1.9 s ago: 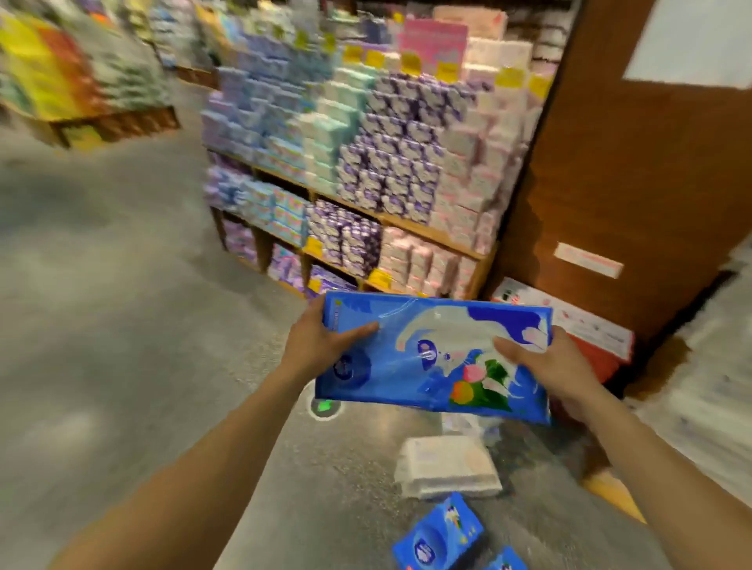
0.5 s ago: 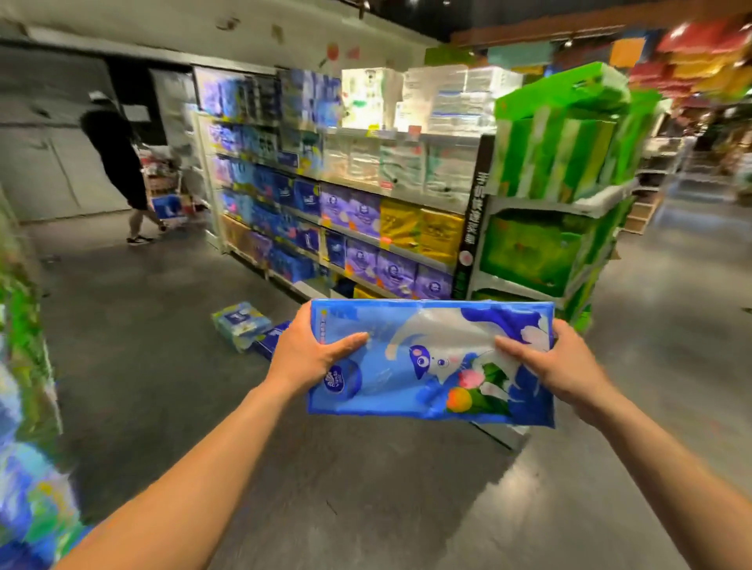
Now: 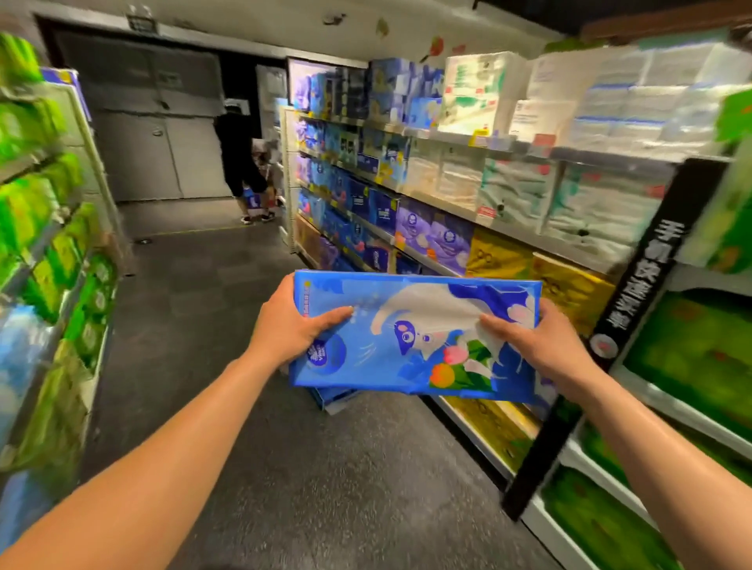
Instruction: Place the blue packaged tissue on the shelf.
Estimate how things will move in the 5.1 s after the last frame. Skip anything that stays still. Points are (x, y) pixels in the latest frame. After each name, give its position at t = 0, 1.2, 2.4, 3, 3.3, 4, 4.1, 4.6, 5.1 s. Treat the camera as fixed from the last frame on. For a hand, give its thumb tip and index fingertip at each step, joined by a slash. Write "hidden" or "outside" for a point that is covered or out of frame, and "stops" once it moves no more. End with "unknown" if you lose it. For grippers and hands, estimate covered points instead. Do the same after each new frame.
blue Vinda tissue pack: (415, 335) (362, 191) (449, 70) (479, 70) (486, 79) stops
left hand: (350, 308)/(320, 289) (319, 145)/(314, 145) (381, 77)/(379, 64) (415, 81)/(411, 62) (422, 82)/(421, 69) (386, 99)/(390, 86) (371, 106)/(377, 94) (344, 106)/(361, 93) (342, 139)/(368, 129)
right hand: (478, 314)/(494, 303) (355, 153)/(362, 155) (404, 76)/(427, 54) (433, 76)/(443, 66) (445, 81)/(453, 72) (395, 100)/(409, 86) (376, 108)/(397, 97) (353, 112)/(371, 98) (347, 149)/(369, 138)

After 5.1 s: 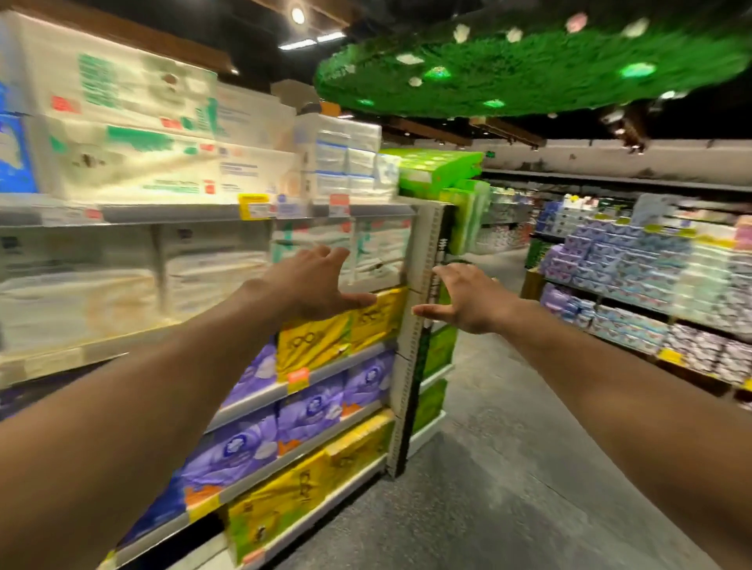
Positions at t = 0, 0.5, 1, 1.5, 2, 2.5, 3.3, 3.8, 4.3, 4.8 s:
left hand: (378, 300)/(348, 252) (602, 333)/(567, 302) (670, 364)/(653, 352) outside outside outside outside outside outside outside
right hand: (410, 311)/(434, 269) (616, 345)/(634, 326) (697, 377)/(720, 391) outside outside outside outside outside outside outside

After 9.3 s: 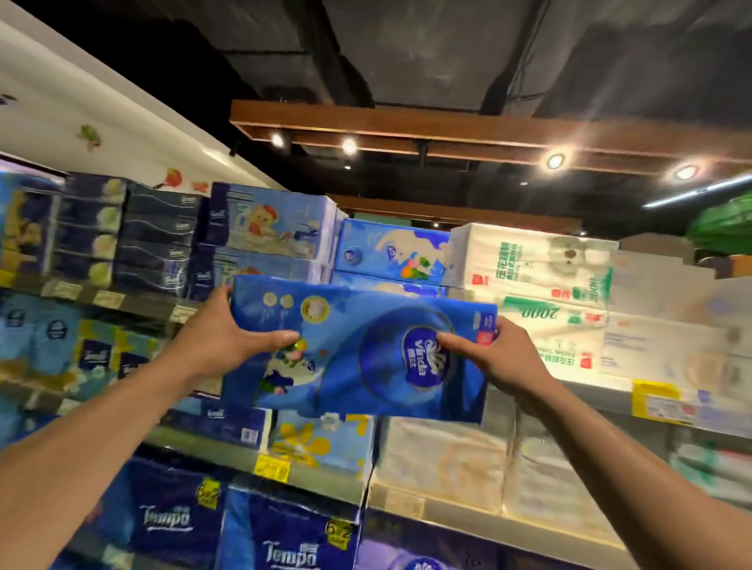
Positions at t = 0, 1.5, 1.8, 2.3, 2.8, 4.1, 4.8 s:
blue Vinda tissue pack: (358, 349) (386, 308) (380, 305) (380, 305) hidden hidden hidden
left hand: (298, 343)/(265, 300) (369, 317)/(346, 313) (385, 318)/(356, 297) (508, 521)/(465, 454) unknown
right hand: (436, 337)/(448, 333) (403, 331)/(413, 306) (412, 322)/(428, 310) (566, 530)/(594, 496) unknown

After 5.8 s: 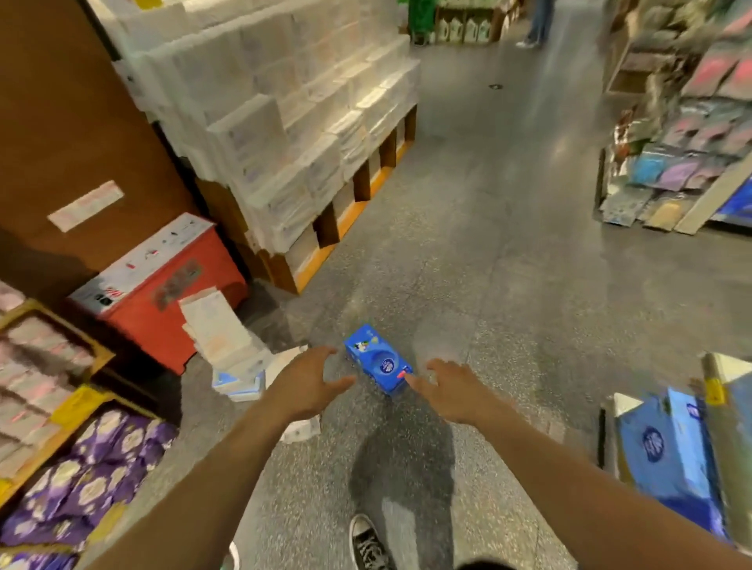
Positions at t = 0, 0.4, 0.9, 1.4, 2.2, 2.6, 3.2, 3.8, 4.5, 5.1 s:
blue Vinda tissue pack: (378, 358) (378, 358) (378, 358) (378, 359) (414, 270) (472, 289) outside hidden hidden hidden
left hand: (354, 372)/(337, 344) (360, 301)/(347, 292) (367, 319)/(358, 311) (375, 336)/(363, 333) (397, 234)/(384, 240) (458, 236)/(457, 235) unknown
right hand: (410, 376)/(424, 374) (408, 311)/(424, 321) (397, 336)/(411, 347) (394, 357)/(394, 369) (447, 263)/(460, 279) (529, 298)/(538, 321) unknown

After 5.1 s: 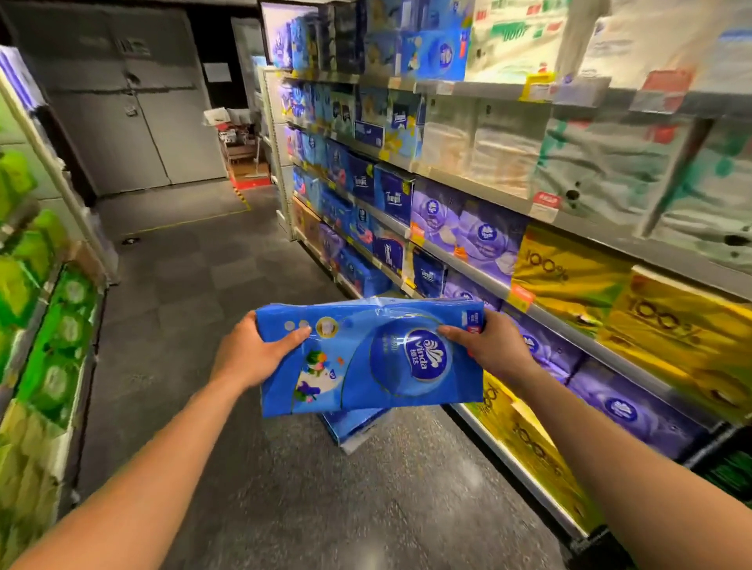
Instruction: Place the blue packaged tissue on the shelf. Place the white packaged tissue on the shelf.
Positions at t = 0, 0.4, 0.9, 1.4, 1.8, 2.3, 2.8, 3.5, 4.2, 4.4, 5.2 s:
blue Vinda tissue pack: (371, 356) (362, 259) (353, 182) (368, 97) (406, 42) (421, 52) (424, 22) (443, 7) (424, 7) (424, 7) hidden
left hand: (306, 326)/(282, 325) (327, 241)/(309, 248) (332, 172)/(319, 172) (353, 85)/(347, 84) (385, 27)/(379, 26) (405, 41)/(400, 35) (404, 12)/(398, 7) (420, 11)/outside (407, 56)/(408, 31) (390, 85)/(402, 64) (383, 240)/(452, 240)
right hand: (437, 326)/(449, 323) (404, 249)/(415, 251) (387, 185)/(401, 183) (401, 95)/(411, 98) (427, 27)/(448, 28) (442, 42)/(467, 39) (442, 6)/(464, 3) (457, 6)/outside (421, 60)/(440, 46) (405, 87)/(432, 85) (404, 268)/(459, 292)

